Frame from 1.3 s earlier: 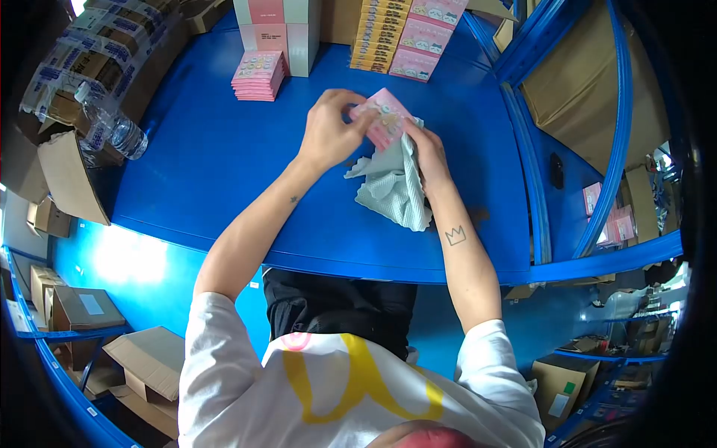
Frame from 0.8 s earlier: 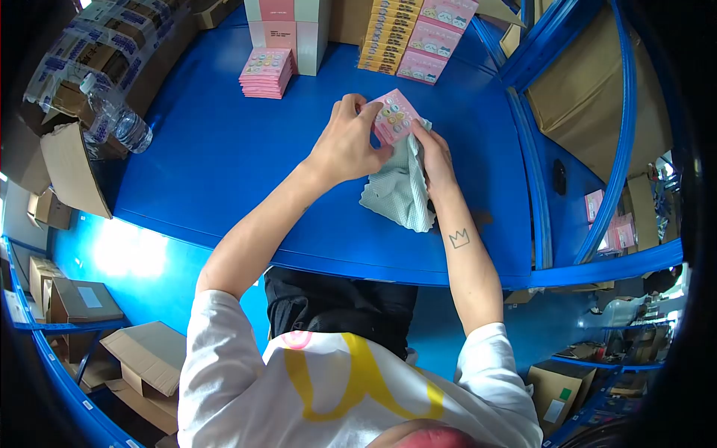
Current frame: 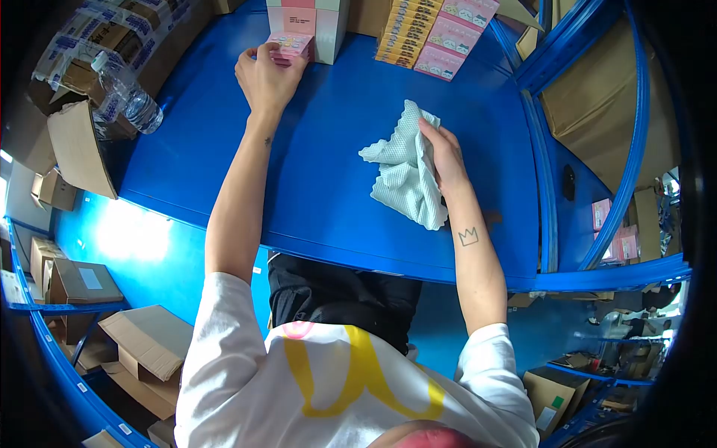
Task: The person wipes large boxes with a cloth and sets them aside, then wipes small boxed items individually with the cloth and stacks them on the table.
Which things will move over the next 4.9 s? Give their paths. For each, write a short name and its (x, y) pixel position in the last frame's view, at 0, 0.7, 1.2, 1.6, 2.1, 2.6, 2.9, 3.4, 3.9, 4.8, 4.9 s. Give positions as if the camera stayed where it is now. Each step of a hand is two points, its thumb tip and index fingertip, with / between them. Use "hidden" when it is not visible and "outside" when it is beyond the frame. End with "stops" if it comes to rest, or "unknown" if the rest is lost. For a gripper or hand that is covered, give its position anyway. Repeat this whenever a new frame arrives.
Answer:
left hand: (300, 57)/(274, 48) (301, 58)/(272, 47) (273, 45)/(257, 35) (264, 47)/(256, 39) (288, 57)/(282, 47) (278, 84)/(270, 71) (270, 93)/(262, 81) (278, 93)/(270, 79) (281, 102)/(271, 85) (367, 153)/(380, 141) (397, 186)/(417, 177)
right hand: (422, 118)/(411, 130) (421, 119)/(410, 131) (472, 122)/(457, 110) (408, 438)/(370, 419) outside/(390, 439) outside outside outside (572, 431)/(603, 406) (551, 388)/(582, 364) (532, 404)/(564, 382)

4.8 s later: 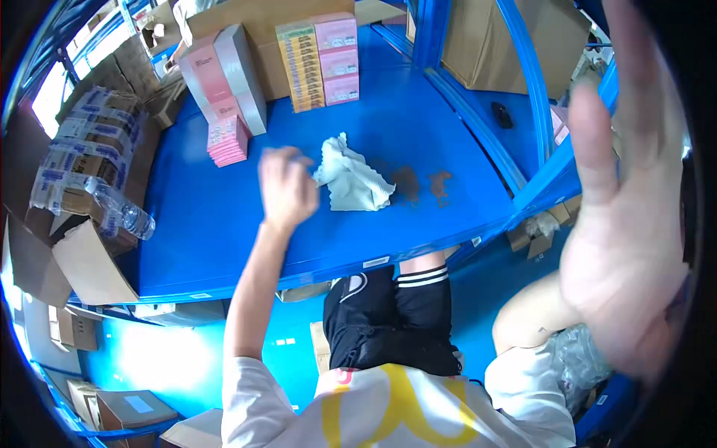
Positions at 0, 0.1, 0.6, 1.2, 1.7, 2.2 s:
pale green cloth: (353, 177) (359, 177) (358, 176) (348, 174) (362, 148) (349, 143)
left hand: (307, 177)/(310, 163) (342, 190)/(349, 175) (350, 195)/(357, 166) (324, 174)/(312, 148) (306, 84)/(309, 73) (290, 39)/(297, 23)
right hand: (541, 247)/(544, 205) (530, 269)/(533, 226) (496, 412)/(506, 434) (347, 159)/(344, 144) (372, 122)/(359, 119) (372, 118)/(360, 116)

